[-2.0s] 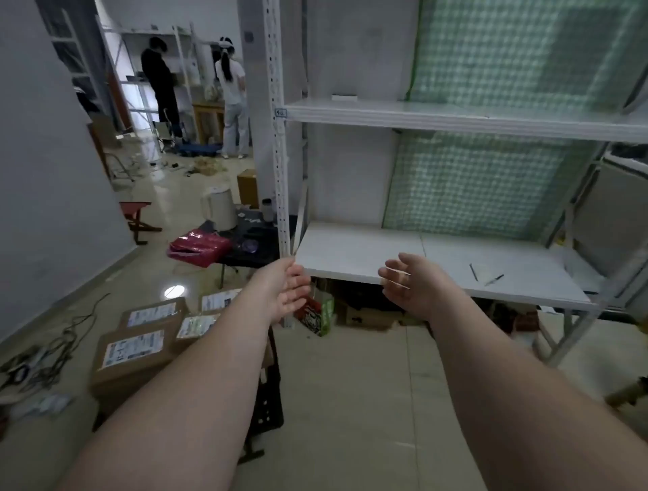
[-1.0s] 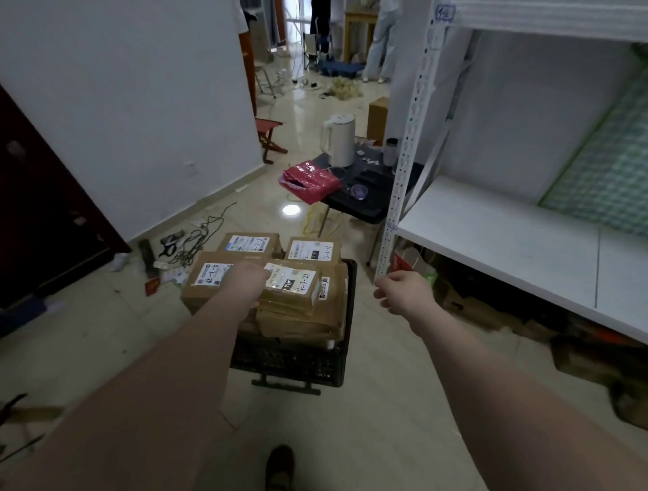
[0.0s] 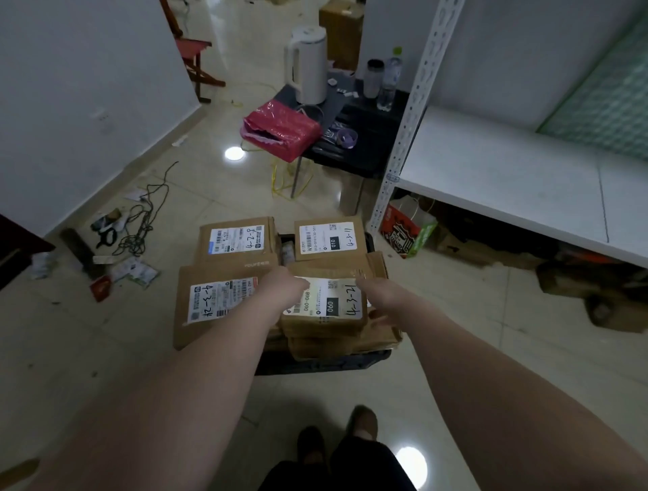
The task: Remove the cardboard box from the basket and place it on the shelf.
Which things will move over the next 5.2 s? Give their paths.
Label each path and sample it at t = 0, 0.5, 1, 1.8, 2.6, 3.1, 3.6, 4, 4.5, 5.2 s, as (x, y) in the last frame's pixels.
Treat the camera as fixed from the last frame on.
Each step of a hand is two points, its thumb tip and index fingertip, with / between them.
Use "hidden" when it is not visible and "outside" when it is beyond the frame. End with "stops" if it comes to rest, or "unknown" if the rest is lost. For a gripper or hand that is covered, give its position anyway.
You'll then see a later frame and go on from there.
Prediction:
small taped cardboard box marked 4-3-21: (324, 305) (364, 251) (537, 184) outside outside outside (513, 58) (463, 110) (432, 158) (428, 161)
left hand: (306, 283)/(302, 283) (344, 218)/(354, 217) (536, 133)/(525, 131) outside outside outside (504, 44)/(510, 33) (456, 103)/(459, 92) (420, 162)/(422, 151) (415, 175)/(407, 164)
right hand: (356, 277)/(351, 292) (410, 232)/(388, 255) (596, 174)/(557, 199) outside outside outside (524, 71)/(518, 64) (468, 127)/(470, 114) (430, 177)/(441, 159) (426, 184)/(450, 160)

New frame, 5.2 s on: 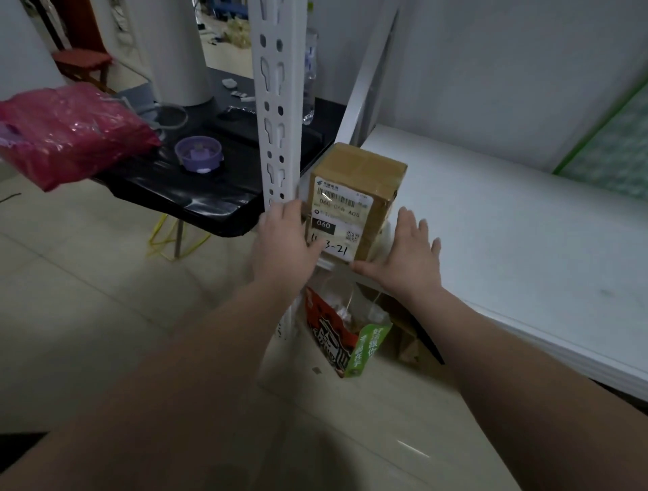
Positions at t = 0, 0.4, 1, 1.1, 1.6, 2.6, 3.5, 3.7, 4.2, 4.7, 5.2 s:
small taped cardboard box marked 4-3-21: (351, 205) (351, 206) (356, 199) (357, 200) (364, 204) stops
left hand: (319, 234)/(304, 208) (349, 286)/(311, 235) (349, 282)/(322, 228) (351, 285)/(324, 229) (349, 271)/(313, 227) (351, 276)/(343, 300) unknown
right hand: (348, 258)/(402, 207) (352, 272)/(390, 228) (360, 254)/(389, 221) (361, 254)/(391, 221) (366, 256)/(387, 228) (423, 258)/(419, 274) unknown

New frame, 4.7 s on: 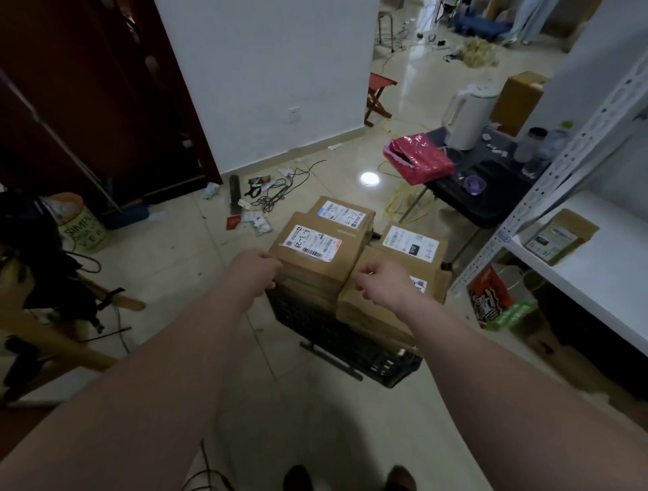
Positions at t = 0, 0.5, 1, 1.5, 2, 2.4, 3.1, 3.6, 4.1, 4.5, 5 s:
thick cardboard box marked 4-3-24: (315, 254) (315, 254) (313, 248) (313, 253) (325, 197) (393, 127) outside outside outside outside outside
left hand: (277, 263)/(281, 263) (279, 233)/(280, 236) (288, 214)/(281, 213) (294, 226)/(297, 230) (295, 157)/(300, 158) (352, 58)/(364, 83) (513, 143)/(527, 153) outside outside outside outside
right hand: (355, 272)/(353, 282) (340, 250)/(346, 249) (341, 239)/(345, 238) (334, 255)/(343, 266) (348, 199)/(361, 205) (458, 112)/(444, 118) outside unknown

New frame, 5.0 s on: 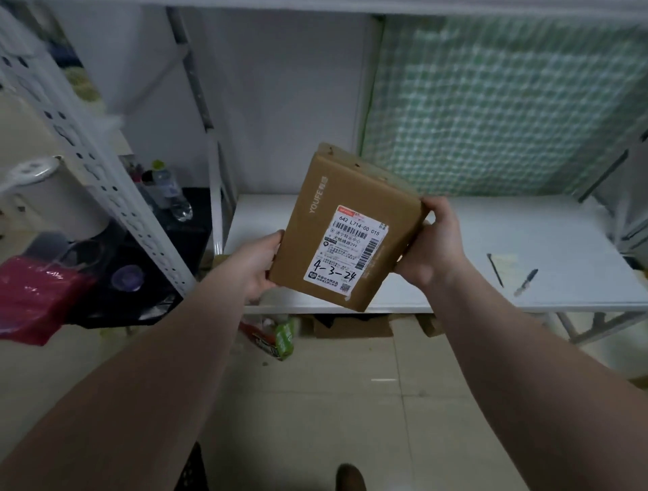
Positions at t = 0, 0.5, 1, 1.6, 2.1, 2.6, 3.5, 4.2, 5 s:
thick cardboard box marked 4-3-24: (347, 229) (315, 245) (298, 263) (299, 265) (298, 265) (309, 261) (288, 264) (278, 278) (278, 278)
left hand: (294, 231)/(305, 242) (285, 260)/(288, 251) (268, 251)/(268, 262) (263, 256)/(268, 264) (264, 260)/(264, 276) (277, 254)/(275, 270) (254, 264)/(256, 272) (184, 327)/(186, 333) outside
right hand: (414, 197)/(392, 207) (346, 235)/(342, 236) (326, 259)/(320, 258) (316, 281)/(309, 291) (312, 278)/(309, 291) (325, 277)/(316, 280) (312, 274)/(302, 281) (267, 306)/(259, 317) outside

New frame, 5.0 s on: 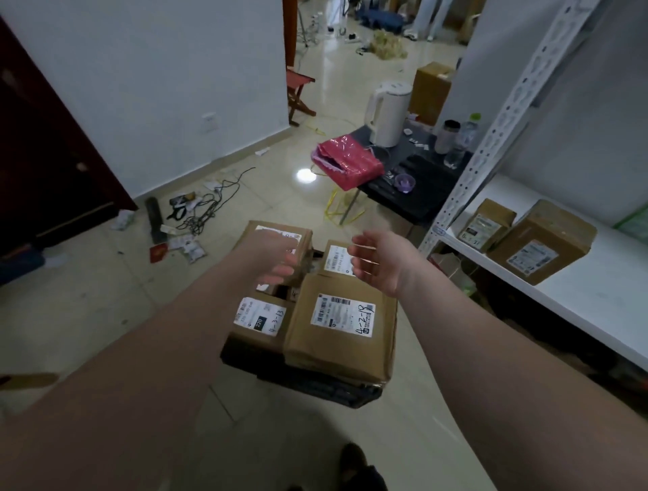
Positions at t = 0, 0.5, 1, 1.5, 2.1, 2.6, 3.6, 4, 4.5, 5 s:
creased flat cardboard box marked 4-2-19: (341, 327) (341, 327) (341, 320) (379, 312) outside outside outside outside outside outside
left hand: (297, 246)/(297, 249) (300, 286)/(298, 288) (316, 318)/(313, 318) (338, 280)/(334, 257) (615, 352)/(584, 349) outside outside outside outside outside
right hand: (362, 235)/(353, 241) (398, 297)/(397, 300) (369, 313)/(372, 323) (431, 332)/(435, 347) outside outside outside outside outside outside

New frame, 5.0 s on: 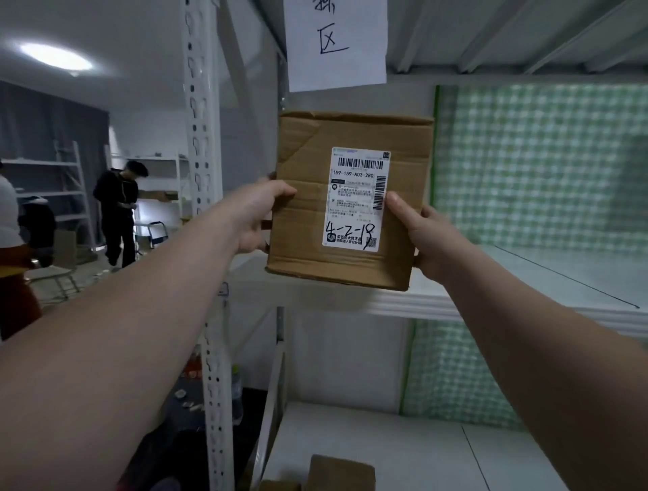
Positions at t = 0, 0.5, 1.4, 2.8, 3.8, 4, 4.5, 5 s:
creased flat cardboard box marked 4-2-19: (349, 200) (291, 211) (285, 217) (300, 275) hidden hidden hidden hidden
left hand: (296, 188)/(299, 186) (254, 207)/(260, 199) (248, 222)/(256, 220) outside unknown
right hand: (381, 192)/(395, 202) (323, 206)/(337, 209) (313, 219)/(329, 218) outside unknown

